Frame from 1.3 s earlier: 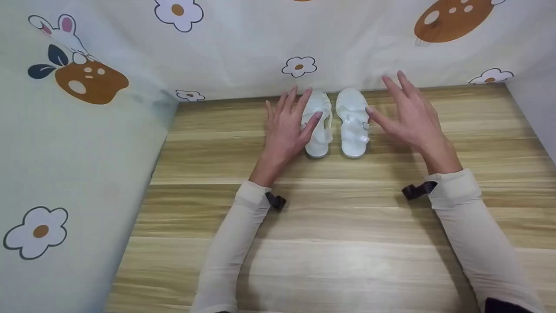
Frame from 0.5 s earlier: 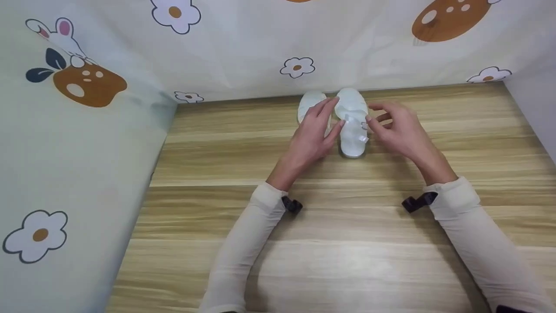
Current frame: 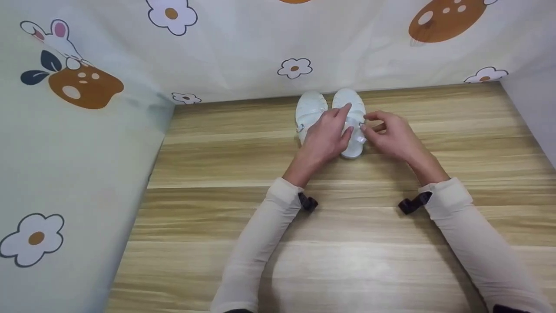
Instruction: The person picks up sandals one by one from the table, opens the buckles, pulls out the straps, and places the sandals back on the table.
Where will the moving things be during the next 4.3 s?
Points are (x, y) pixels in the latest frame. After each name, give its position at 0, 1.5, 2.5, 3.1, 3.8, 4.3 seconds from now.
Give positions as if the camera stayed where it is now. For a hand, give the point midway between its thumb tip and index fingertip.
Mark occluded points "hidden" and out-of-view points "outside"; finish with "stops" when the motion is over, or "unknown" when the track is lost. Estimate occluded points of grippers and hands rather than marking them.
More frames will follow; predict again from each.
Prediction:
white jelly sandal: (350, 123) (350, 123) (352, 137) (345, 149) (351, 158) (351, 158)
left hand: (347, 119) (346, 127) (347, 140) (340, 157) (348, 164) (352, 163)
right hand: (359, 126) (358, 131) (366, 147) (360, 162) (368, 170) (362, 171)

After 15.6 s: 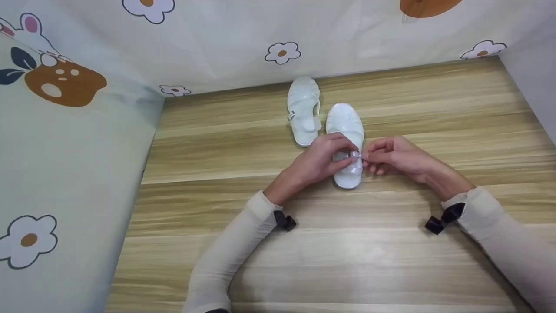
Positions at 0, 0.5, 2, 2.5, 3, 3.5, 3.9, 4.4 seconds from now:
left hand: (353, 158) (353, 158) (351, 153) (350, 147) (345, 148) (350, 151) stops

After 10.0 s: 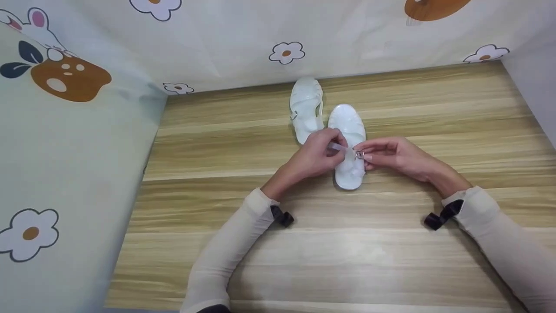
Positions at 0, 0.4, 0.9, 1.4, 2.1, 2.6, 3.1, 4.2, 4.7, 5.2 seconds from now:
white jelly sandal: (348, 146) (349, 146) (349, 146) (348, 147) (350, 125) (347, 109) (346, 108) stops
left hand: (339, 153) (343, 144) (338, 150) (343, 152) (348, 136) (355, 117) (353, 111) (305, 91) (287, 109) (292, 116)
right hand: (359, 157) (361, 157) (359, 154) (354, 156) (356, 137) (357, 119) (354, 113) (328, 102) (311, 111) (308, 117)

